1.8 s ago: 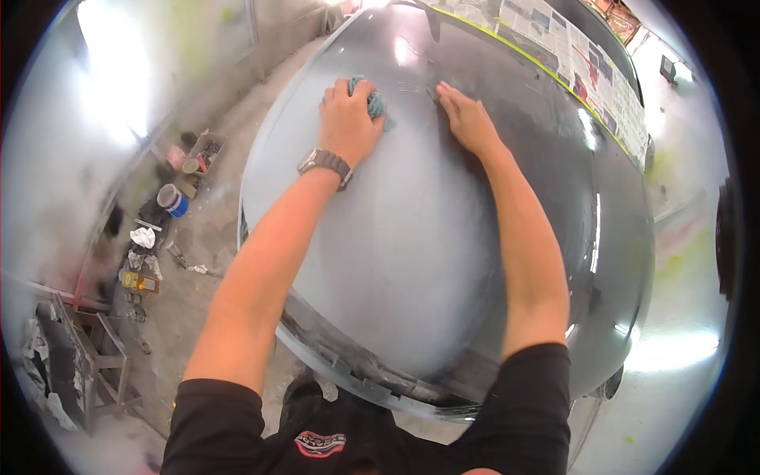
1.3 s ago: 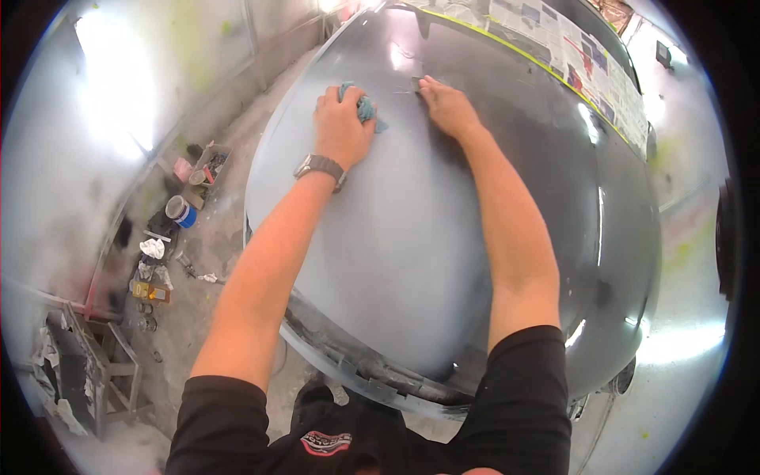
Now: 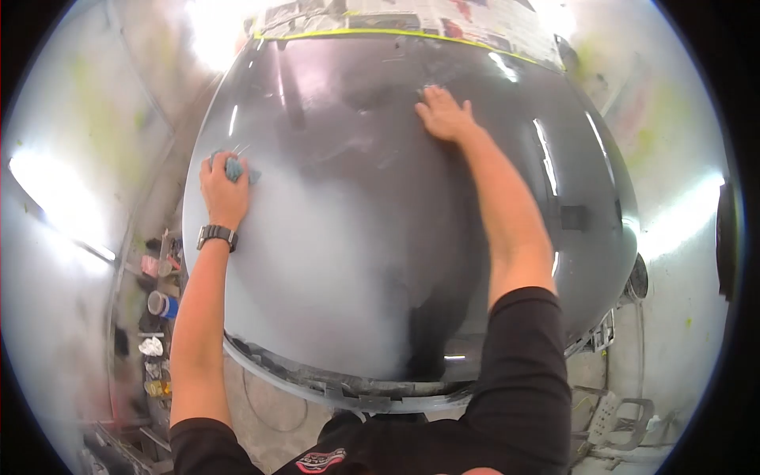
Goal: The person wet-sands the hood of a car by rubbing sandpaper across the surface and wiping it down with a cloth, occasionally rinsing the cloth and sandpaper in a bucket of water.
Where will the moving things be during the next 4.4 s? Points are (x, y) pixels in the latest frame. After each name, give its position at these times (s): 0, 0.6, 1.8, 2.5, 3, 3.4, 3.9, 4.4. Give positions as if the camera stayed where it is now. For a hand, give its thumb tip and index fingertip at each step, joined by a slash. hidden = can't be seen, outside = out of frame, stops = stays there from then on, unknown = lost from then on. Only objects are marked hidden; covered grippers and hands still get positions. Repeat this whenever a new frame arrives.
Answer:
teal cloth: (234, 169) (266, 173) (244, 216) (237, 217) stops
gray sandpaper on yellow sanding block: (431, 95) (449, 382) (527, 358) (472, 291) (432, 214) (388, 123) (377, 98) (357, 107)
left hand: (243, 162)/(233, 157) (283, 170)/(274, 155) (268, 213)/(246, 199) (252, 213)/(234, 201) stops
right hand: (420, 108)/(428, 90) (424, 403)/(449, 377) (493, 375)/(525, 355) (462, 321)/(461, 292) (440, 242)/(428, 206) (390, 131)/(385, 115) (377, 110)/(373, 95) (354, 122)/(351, 111)

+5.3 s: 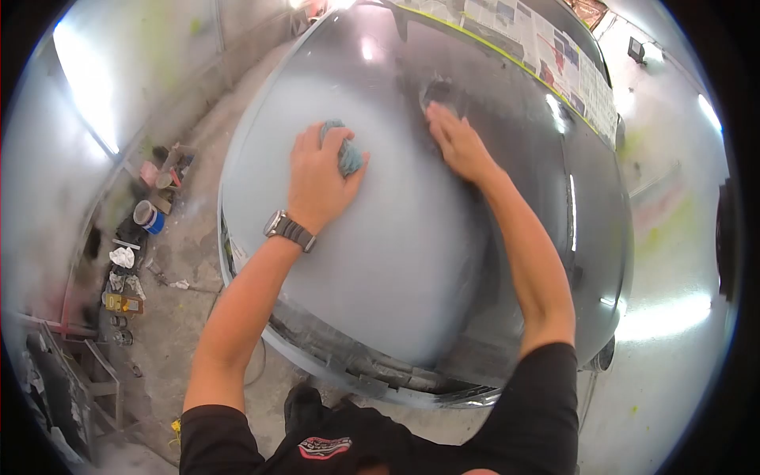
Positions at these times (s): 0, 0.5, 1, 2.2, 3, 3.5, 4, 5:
gray sandpaper on yellow sanding block: (439, 112) (429, 126) (423, 118) (427, 127) (493, 125) (536, 167) (524, 225) (474, 375)
right hand: (434, 128)/(428, 112) (428, 141)/(421, 126) (418, 131)/(414, 112) (420, 148)/(413, 126) (482, 138)/(487, 119) (520, 171)/(527, 153) (510, 247)/(524, 215) (439, 382)/(478, 373)

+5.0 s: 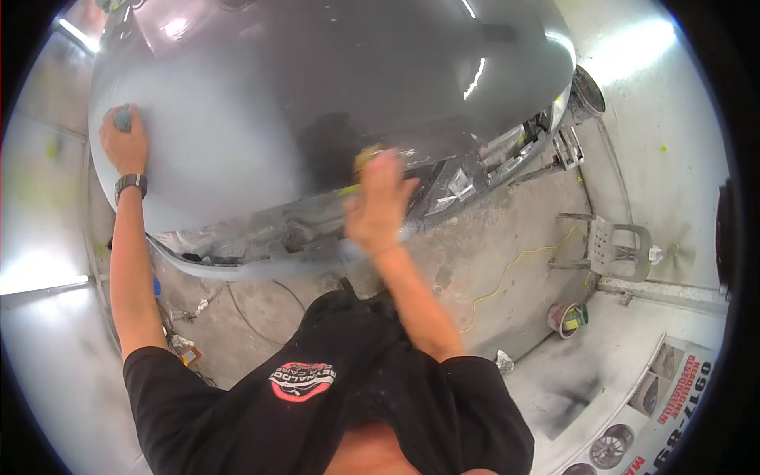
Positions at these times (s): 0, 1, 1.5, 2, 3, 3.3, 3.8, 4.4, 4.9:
teal cloth: (122, 118) (124, 118) (123, 120) (120, 120) (119, 121) (127, 116) (396, 116) (554, 111) (595, 177)
gray sandpaper on yellow sanding block: (375, 164) (469, 135) (418, 66) outside outside (377, 131) (507, 301) (555, 306) (617, 206)
left hand: (133, 106)/(121, 106) (134, 108)/(121, 107) (133, 108)/(122, 107) (132, 109)/(120, 109) (126, 110)/(115, 112) (134, 108)/(122, 104) (418, 133)/(426, 100) (551, 119)/(566, 106) (603, 169)/(599, 173)
right hand: (347, 197)/(374, 158) (423, 150)/(458, 125) (399, 99)/(416, 61) (369, 7)/outside outside (373, 172)/(370, 122) (502, 303)/(508, 294) (565, 305)/(555, 305) (623, 207)/(619, 203)

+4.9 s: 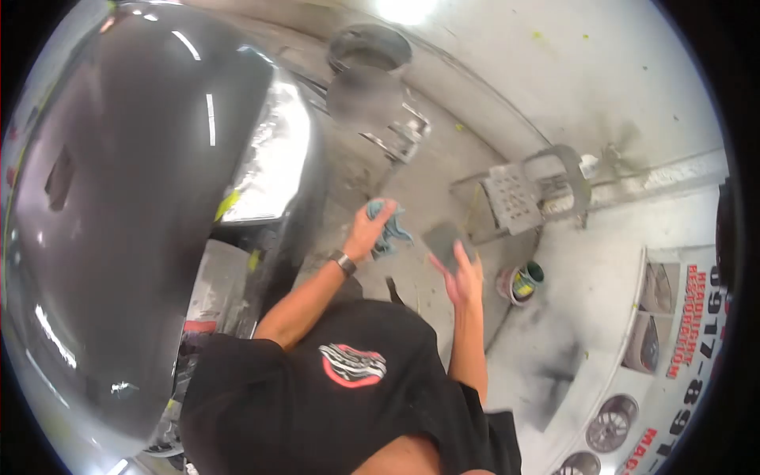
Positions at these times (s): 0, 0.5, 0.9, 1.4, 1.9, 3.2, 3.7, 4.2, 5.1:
teal cloth: (386, 227) (353, 119) (376, 57) hidden hidden (50, 174) (45, 336) (61, 207) (139, 141)
gray sandpaper on yellow sanding block: (448, 246) (386, 109) (395, 54) (372, 69) hidden (155, 77) (154, 79) (163, 77) (161, 81)
left hand: (393, 205)/(396, 207) (371, 107)/(372, 115) (382, 60)/(379, 47) (360, 78)/(356, 68) (364, 80)/(361, 81) (66, 147)/(55, 148) (38, 319)/(36, 330) (82, 202)/(64, 193) (193, 132)/(164, 116)
right hand: (459, 243)/(455, 231) (393, 101)/(392, 104) (380, 44)/(370, 52) (365, 70)/(371, 75) (364, 96)/(361, 102) (154, 83)/(157, 65) stops

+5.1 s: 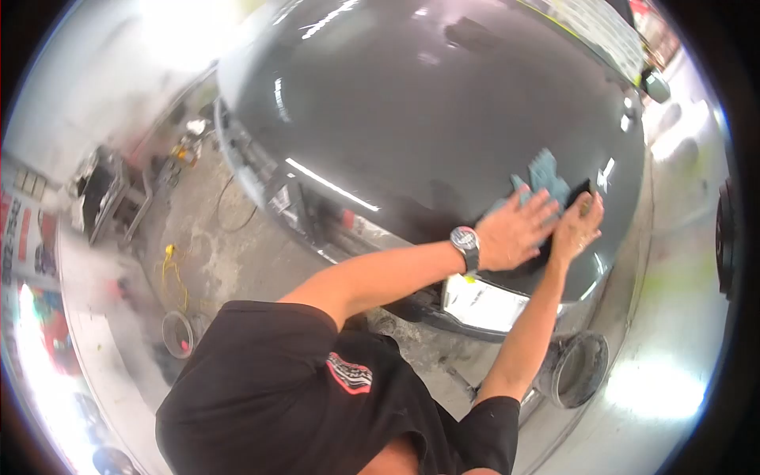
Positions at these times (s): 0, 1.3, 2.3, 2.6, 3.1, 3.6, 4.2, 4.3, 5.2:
teal cloth: (537, 190) (402, 154) (241, 58) (237, 69) (241, 69) (243, 68) (243, 69) (242, 70) (248, 51)
gray sandpaper on yellow sanding block: (583, 199) (467, 329) (269, 112) (280, 147) (262, 132) (254, 128) (263, 132) (248, 123) (281, 155)
left hand: (537, 251)/(556, 221) (402, 216)/(421, 182) (240, 56)/(241, 44) (235, 52)/(236, 43) (237, 52)/(238, 44) (240, 52)/(242, 44) (240, 53)/(241, 45) (238, 52)/(240, 44) (244, 52)/(245, 43)
right hand: (582, 195)/(596, 193) (479, 361)/(488, 334) (267, 138)/(258, 109) (265, 171)/(267, 144) (249, 152)/(251, 133) (245, 150)/(245, 129) (250, 151)/(254, 132) (238, 141)/(238, 123) (265, 173)/(271, 147)

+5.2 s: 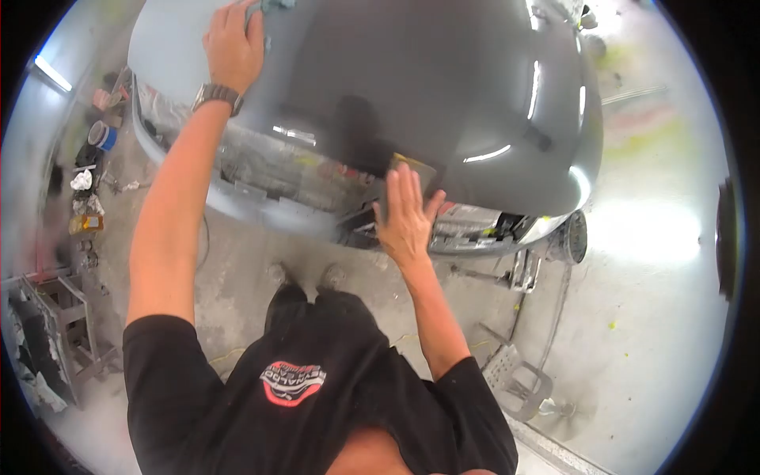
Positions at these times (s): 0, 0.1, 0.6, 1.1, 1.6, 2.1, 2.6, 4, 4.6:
gray sandpaper on yellow sanding block: (411, 178) (424, 143) (464, 19) outside outside outside (461, 33) (386, 27) outside
left hand: (256, 13)/outside (259, 12)/outside (253, 12)/outside (253, 13)/outside (252, 16)/outside (255, 16)/outside (279, 22)/outside (266, 20)/outside (262, 20)/outside
right hand: (374, 204)/(393, 171) (394, 166)/(417, 127) (456, 38)/(463, 16) (465, 14)/outside (425, 10)/outside (458, 1)/outside (455, 62)/(457, 32) (384, 56)/(373, 24) outside

